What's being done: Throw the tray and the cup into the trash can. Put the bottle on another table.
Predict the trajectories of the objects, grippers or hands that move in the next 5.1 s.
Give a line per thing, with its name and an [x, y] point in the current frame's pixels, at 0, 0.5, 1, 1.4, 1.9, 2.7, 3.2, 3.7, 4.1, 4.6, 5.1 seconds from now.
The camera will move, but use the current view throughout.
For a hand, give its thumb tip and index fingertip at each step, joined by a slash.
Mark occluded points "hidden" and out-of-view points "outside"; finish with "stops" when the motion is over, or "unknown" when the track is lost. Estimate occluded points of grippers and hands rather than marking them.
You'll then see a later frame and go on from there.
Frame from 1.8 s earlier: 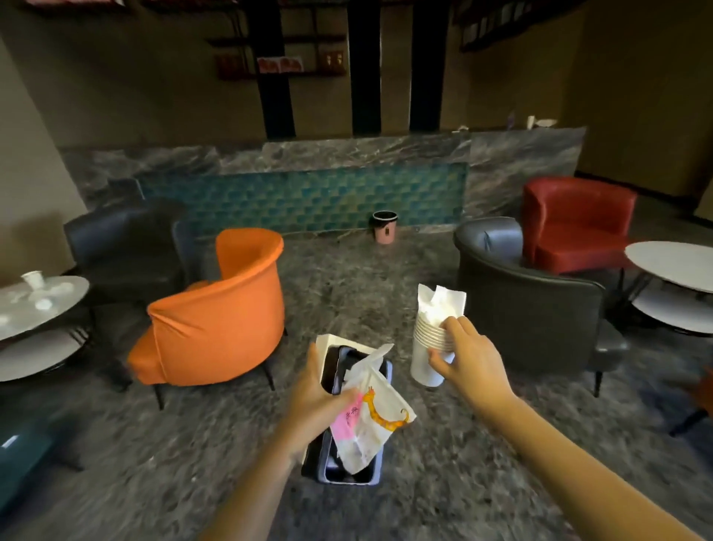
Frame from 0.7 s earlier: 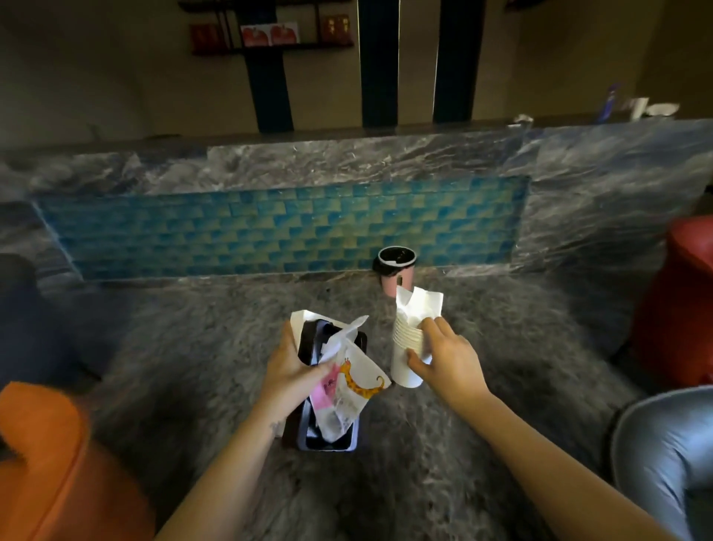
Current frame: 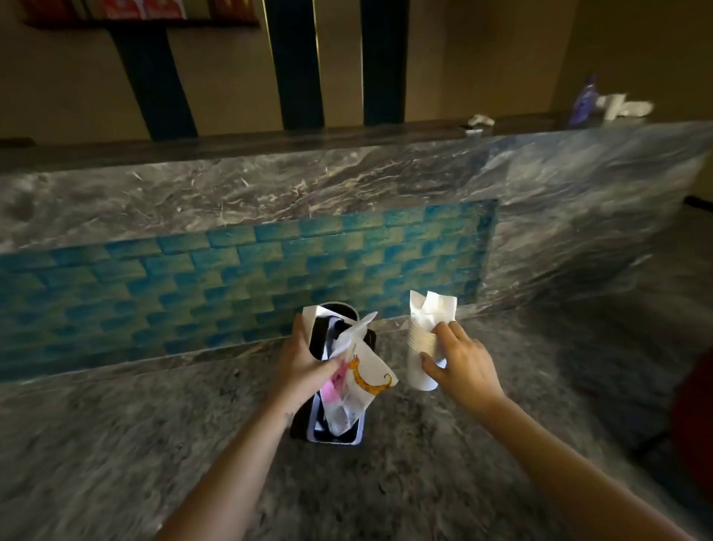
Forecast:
black plastic tray with paper wrappers: [335, 378] [306, 257] [318, 282] [325, 313] [325, 310] [298, 244] hidden hidden hidden hidden hidden
stack of paper cups with tissue: [427, 341] [353, 248] [342, 273] [338, 300] hidden hidden hidden hidden hidden hidden hidden
left hand: [349, 348]/[328, 318] [308, 257]/[292, 248] [320, 281]/[303, 279] [327, 309]/[305, 312] [323, 305]/[305, 309] [229, 241]/[203, 243] [45, 322]/outside unknown
right hand: [422, 355]/[434, 338] [353, 255]/[355, 246] [346, 282]/[346, 276] [341, 306]/[340, 303] [335, 302]/[332, 299] [231, 236]/[225, 236] [26, 298]/outside unknown

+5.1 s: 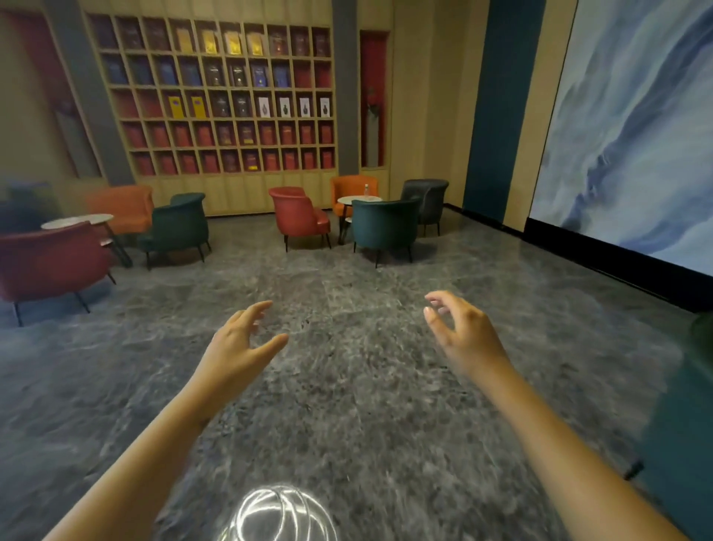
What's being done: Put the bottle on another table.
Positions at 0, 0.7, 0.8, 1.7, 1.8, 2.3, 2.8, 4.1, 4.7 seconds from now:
clear plastic bottle with white cap: [367, 191] [367, 191] [367, 191] [367, 191] [367, 191] [367, 191] [367, 191] [366, 190] [375, 175]
left hand: [288, 332]/[274, 297] [307, 199]/[302, 189] [309, 197]/[304, 188] [318, 172]/[316, 167] [323, 173]/[321, 168] [325, 166]/[324, 163] [333, 162]/[332, 159] [365, 190]/[368, 188] [378, 173]/[379, 171]
right hand: [426, 304]/[425, 295] [350, 195]/[353, 194] [348, 193]/[350, 191] [343, 171]/[345, 170] [346, 171]/[348, 170] [347, 161]/[348, 160] [346, 162]/[348, 162] [367, 187]/[371, 187] [377, 172]/[378, 173]

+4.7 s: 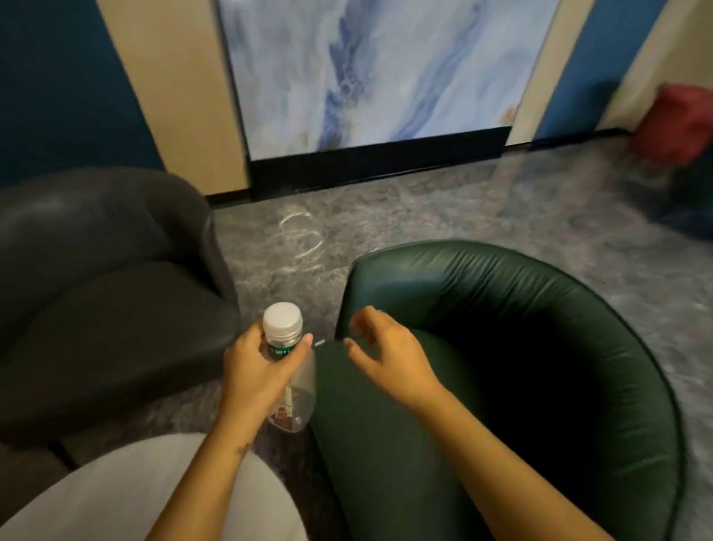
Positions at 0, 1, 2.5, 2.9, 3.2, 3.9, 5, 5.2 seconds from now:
clear plastic bottle with white cap: [289, 377] outside outside outside outside outside outside outside
left hand: [309, 339]/[289, 327] outside outside outside outside outside outside outside
right hand: [343, 340]/[355, 328] outside outside outside outside outside outside outside

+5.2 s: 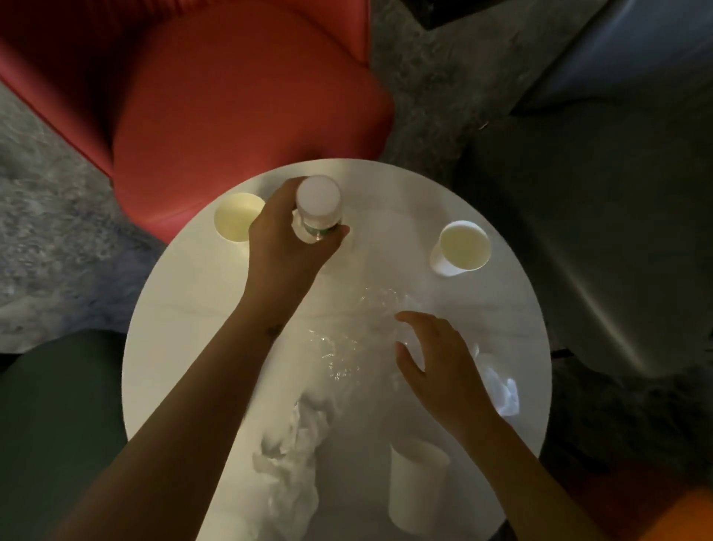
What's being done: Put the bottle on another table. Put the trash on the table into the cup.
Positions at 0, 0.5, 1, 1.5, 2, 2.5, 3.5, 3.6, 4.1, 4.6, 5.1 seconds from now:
clear plastic wrapper: [354, 338] [354, 338] [354, 338] [380, 380] [372, 364] [365, 365] [369, 404] [371, 405] [292, 398] [276, 449] hidden
crumpled white tissue: [293, 463] [293, 463] [293, 463] [293, 463] [293, 463] [293, 463] [293, 463] [293, 463] [293, 463] [302, 481] [328, 471]
left hand: [348, 228]/[316, 180] [344, 235]/[294, 163] [372, 345]/[325, 284] [390, 387]/[367, 326] [371, 367]/[359, 330] [356, 359]/[368, 346] [372, 370]/[386, 384] [368, 368]/[381, 383] [309, 397]/[302, 419] [278, 459]/[281, 431] [333, 441]/[341, 433]
right hand: [393, 341]/[392, 315] [392, 360]/[397, 328] [388, 381]/[409, 317] [389, 379]/[382, 334] [382, 364]/[375, 328] [366, 400]/[359, 361] [368, 393]/[364, 389] [366, 401]/[356, 388] [334, 437]/[338, 397] [306, 470]/[303, 447] [317, 479]/[319, 449]

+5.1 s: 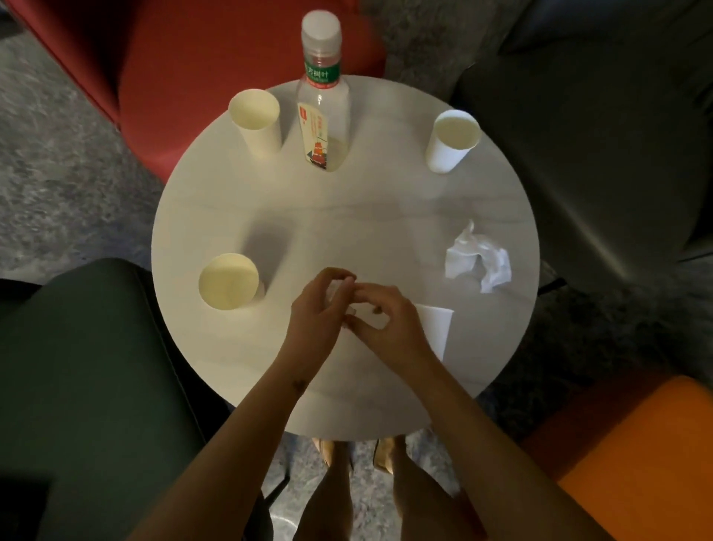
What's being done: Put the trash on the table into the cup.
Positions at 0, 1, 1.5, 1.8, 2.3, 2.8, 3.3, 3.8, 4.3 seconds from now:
clear plastic wrapper: hidden hidden hidden [408, 242] [442, 247] hidden hidden hidden hidden
crumpled white tissue: [478, 255] [407, 248] [403, 268] [434, 243] [469, 253] [415, 278] [404, 287] [391, 278] [393, 283]
white paper cup: [433, 330] [433, 330] [433, 330] [433, 330] [446, 318] [414, 284] [406, 288] [387, 280] [386, 288]
left hand: [351, 277]/[357, 277] [402, 236]/[395, 225] [404, 234]/[389, 215] [430, 270]/[392, 219] [458, 338]/[420, 273] [406, 307]/[398, 233] [418, 310]/[392, 242] [406, 291]/[362, 241] [330, 281]/[275, 204]
right hand: [339, 314]/[338, 291] [412, 250]/[415, 237] [378, 274]/[381, 245] [428, 257]/[431, 228] [467, 268]/[465, 240] [421, 286]/[403, 260] [399, 287]/[396, 275] [388, 296]/[381, 288] [413, 191]/[410, 173]

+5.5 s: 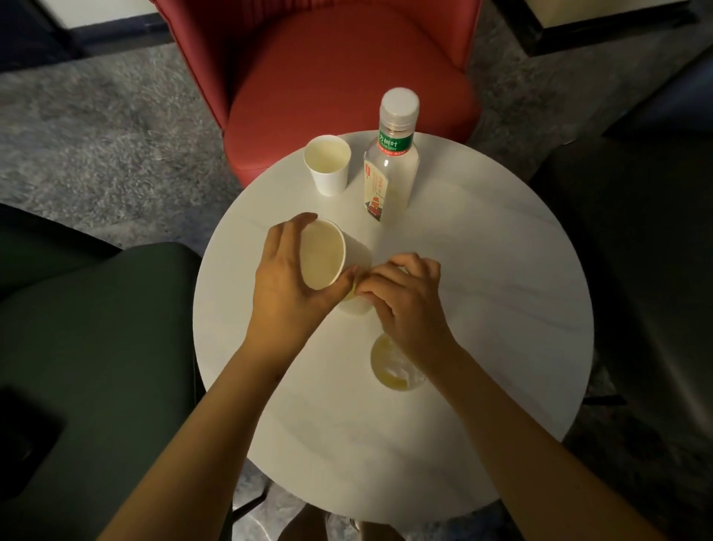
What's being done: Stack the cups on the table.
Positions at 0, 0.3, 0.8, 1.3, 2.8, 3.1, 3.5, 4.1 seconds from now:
crumpled white tissue: [399, 364] [399, 364] [399, 364] [399, 364] [399, 364] [399, 364] [405, 316] [329, 341]
white paper cup: [397, 361] [397, 361] [397, 361] [397, 361] [397, 361] [387, 371] [390, 335] [316, 355]
white paper cup: [324, 254] [310, 259] [247, 202] [221, 148] [311, 288] [331, 316] [335, 323] [318, 344]
white paper cup: [356, 292] [331, 279] [246, 222] [219, 175] [311, 301] [330, 334] [328, 338] hidden
white paper cup: [329, 164] [329, 164] [329, 164] [303, 187] [312, 311] [329, 343] [322, 347] hidden
left hand: [363, 268]/[314, 212] [335, 285]/[307, 215] [269, 225]/[239, 173] [252, 165]/[215, 125] [339, 311]/[305, 257] [354, 339]/[322, 282] [354, 346]/[320, 308] [353, 359]/[323, 316]
right hand: [365, 278]/[361, 287] [332, 274]/[335, 278] [305, 196]/[316, 159] [303, 211]/[303, 205] [325, 322]/[353, 271] [358, 380]/[379, 320] [372, 329]/[398, 278] [308, 353]/[315, 290]

